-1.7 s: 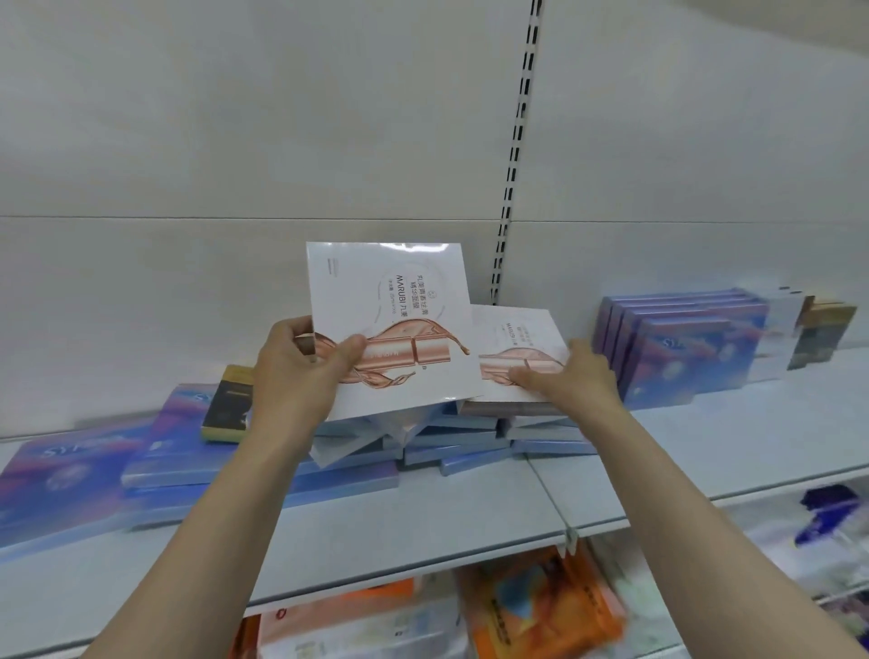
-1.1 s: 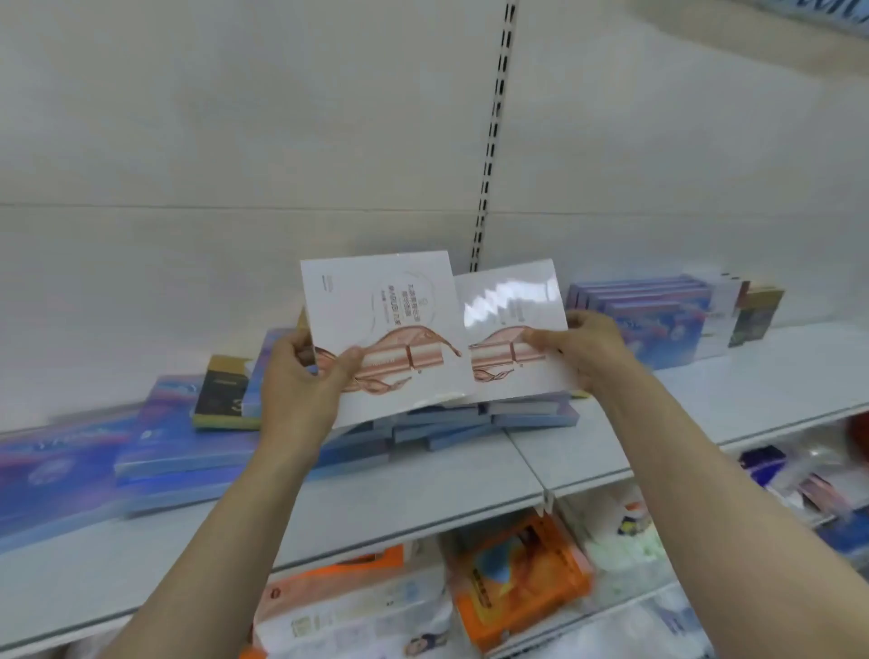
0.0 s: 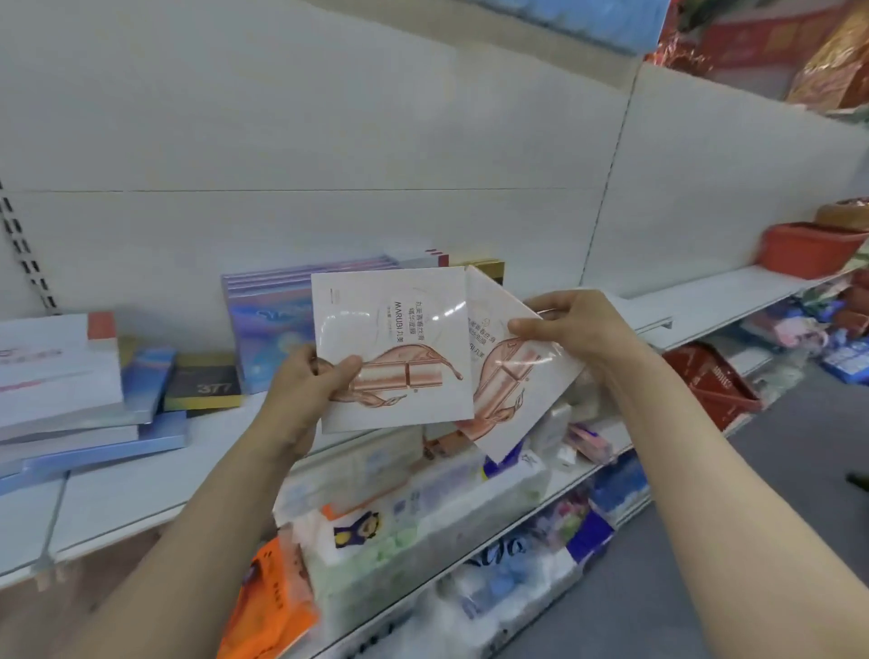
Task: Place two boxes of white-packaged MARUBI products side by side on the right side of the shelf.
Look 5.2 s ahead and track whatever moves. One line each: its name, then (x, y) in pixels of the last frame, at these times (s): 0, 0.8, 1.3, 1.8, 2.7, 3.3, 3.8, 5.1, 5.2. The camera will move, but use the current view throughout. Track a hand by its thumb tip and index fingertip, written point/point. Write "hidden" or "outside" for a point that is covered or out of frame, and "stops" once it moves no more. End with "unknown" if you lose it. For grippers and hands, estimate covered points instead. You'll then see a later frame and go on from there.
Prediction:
white MARUBI box: (394, 348) (525, 261) (522, 269) (540, 277) (540, 281) (577, 250) (582, 232) (553, 267) (550, 268)
white MARUBI box: (513, 364) (602, 281) (566, 281) (550, 282) (517, 275) (523, 256) (529, 239) stops
left hand: (358, 363)/(348, 352) (501, 272)/(489, 265) (497, 284)/(475, 279) (511, 295)/(487, 292) (509, 302)/(490, 298) (531, 262)/(519, 254) (539, 248)/(530, 249) (506, 278)/(488, 257) (507, 278)/(487, 258)
right hand: (508, 328)/(516, 310) (604, 260)/(604, 248) (568, 262)/(561, 250) (571, 283)/(568, 273) (540, 271)/(542, 261) (565, 259)/(558, 255) (577, 246)/(561, 249) (552, 273)/(551, 265) (549, 275)/(548, 268)

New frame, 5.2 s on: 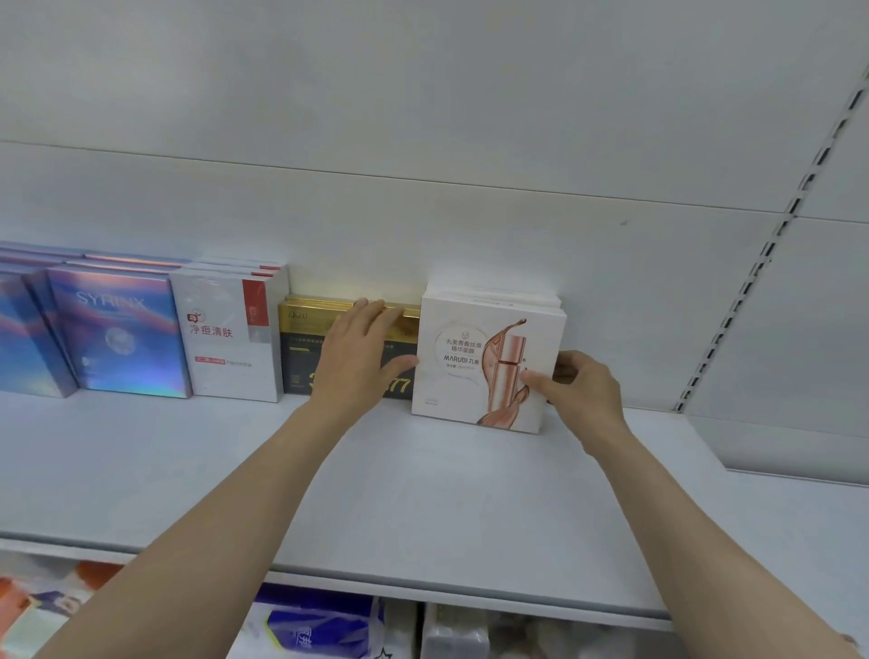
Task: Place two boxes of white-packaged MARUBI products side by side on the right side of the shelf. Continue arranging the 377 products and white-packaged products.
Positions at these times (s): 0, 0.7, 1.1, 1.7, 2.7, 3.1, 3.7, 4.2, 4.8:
white MARUBI box: (487, 364) (490, 361) (492, 362) (527, 366) stops
left hand: (413, 352)/(395, 304) (421, 362)/(393, 308) (418, 360)/(387, 298) outside outside outside outside outside outside
right hand: (525, 374)/(540, 360) (517, 372)/(534, 357) (513, 368)/(543, 349) outside outside outside outside outside outside

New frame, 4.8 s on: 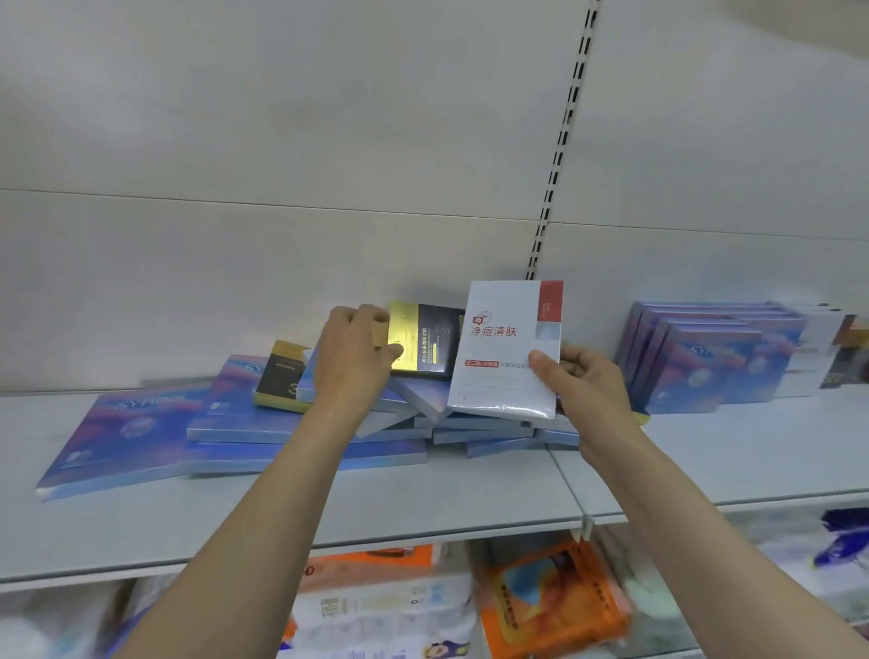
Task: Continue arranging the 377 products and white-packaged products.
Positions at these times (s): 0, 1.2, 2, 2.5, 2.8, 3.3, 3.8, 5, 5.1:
white box with red corner: (508, 349) (572, 375) (862, 382) (827, 365) (813, 362) (827, 354) (807, 361) stops
black and gold 377 box: (424, 340) (458, 323) (775, 373) (797, 355) (803, 354) (842, 359) outside outside (851, 356)
left hand: (396, 342)/(382, 308) (443, 312)/(416, 316) (794, 397)/(774, 384) (815, 370)/(800, 359) (823, 368)/(809, 356) (868, 376)/(847, 364) outside (847, 343)/(826, 302) (843, 344)/(826, 301)
right hand: (535, 351)/(542, 347) (599, 383)/(604, 381) outside (851, 376)/(849, 367) (840, 368)/(846, 362) (856, 347)/(845, 344) outside outside outside

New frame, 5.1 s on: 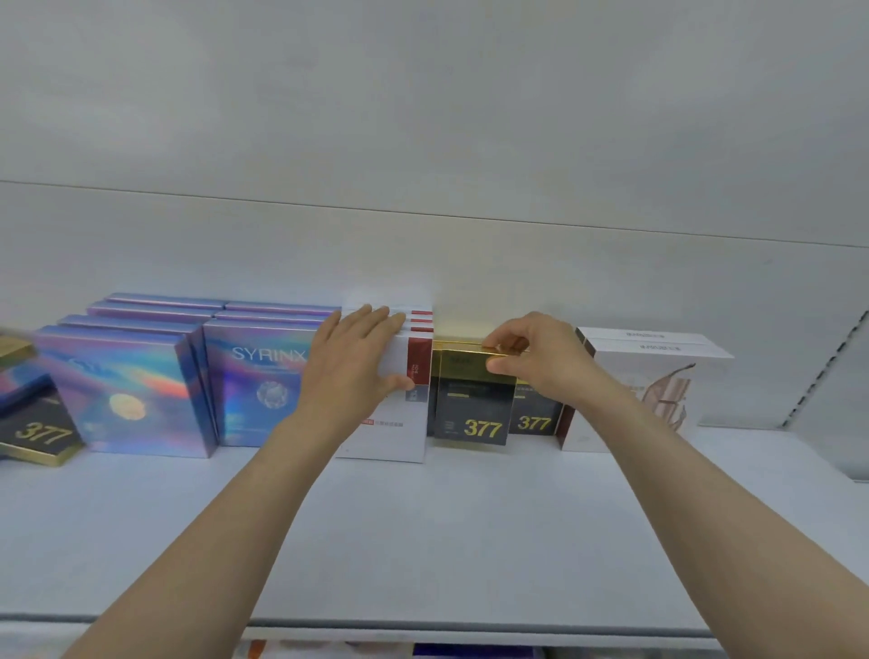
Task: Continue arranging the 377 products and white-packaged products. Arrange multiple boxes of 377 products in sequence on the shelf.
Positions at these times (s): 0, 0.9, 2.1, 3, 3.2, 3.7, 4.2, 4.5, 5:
black and gold 377 box: (12, 348) (12, 348) (12, 348) (12, 348) (12, 348) outside outside outside outside
left hand: (414, 375)/(397, 306) (413, 372)/(396, 309) outside outside outside outside outside outside outside
right hand: (488, 362)/(484, 344) (469, 380)/(470, 339) outside outside outside outside outside outside outside

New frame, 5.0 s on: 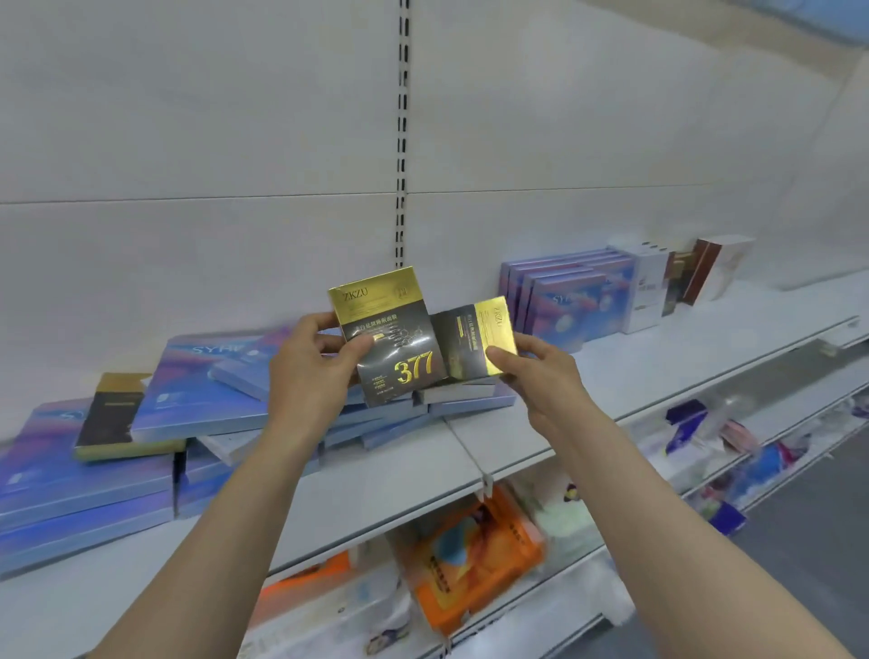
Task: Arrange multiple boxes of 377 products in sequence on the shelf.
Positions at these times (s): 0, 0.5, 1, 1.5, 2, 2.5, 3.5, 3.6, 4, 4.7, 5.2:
black and gold 377 box: (388, 334) (645, 347) (715, 322) (715, 291) (699, 290) (701, 291) (721, 283) (720, 285) (690, 286) (674, 293) (678, 288)
black and gold 377 box: (472, 341) (686, 358) (751, 331) (736, 309) (707, 277) (694, 280) stops
left hand: (369, 334)/(350, 314) (604, 342)/(590, 330) (682, 317)/(667, 306) (694, 289)/(681, 279) (684, 289)/(670, 281) (688, 289)/(675, 282) (704, 282)/(695, 271) (706, 281)/(698, 270) (659, 280)/(652, 253) (652, 284)/(649, 254) (678, 270)/(657, 244)
right hand: (488, 354)/(498, 339) (720, 348)/(725, 336) (787, 313)/(793, 300) (746, 291)/(744, 283) (710, 261)/(702, 251) (694, 263)/(685, 253) (720, 260)/(706, 252) (713, 265)/(703, 259) (685, 266)/(677, 261) (669, 286)/(667, 264) (689, 269)/(677, 250)

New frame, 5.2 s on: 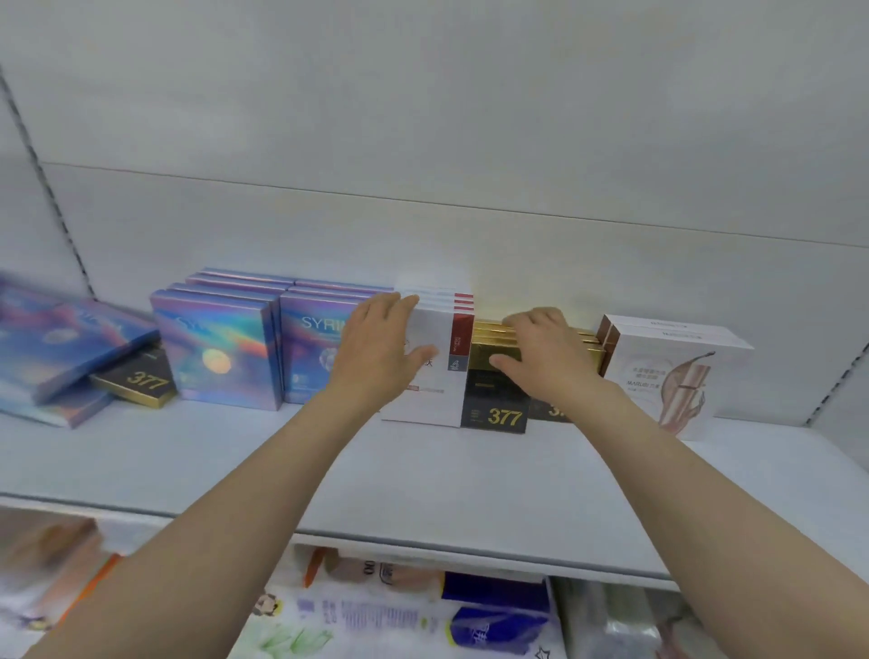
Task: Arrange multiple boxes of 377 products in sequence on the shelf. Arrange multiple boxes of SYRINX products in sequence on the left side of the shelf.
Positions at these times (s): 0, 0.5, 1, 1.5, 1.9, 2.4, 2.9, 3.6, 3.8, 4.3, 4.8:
iridescent blue SYRINX box: hidden outside outside outside outside outside outside outside (4, 293) (206, 362) (200, 354)
iridescent blue SYRINX box: hidden outside outside outside outside outside outside outside outside (88, 331) (106, 333)
left hand: (433, 342)/(411, 290) (146, 395)/(126, 329) outside outside outside outside outside outside outside (27, 338)/(25, 320) (52, 339)/(40, 323)
right hand: (491, 351)/(506, 317) (260, 360)/(267, 298) outside outside outside outside outside outside (44, 256)/(79, 252) (244, 333)/(257, 325) (230, 323)/(256, 314)

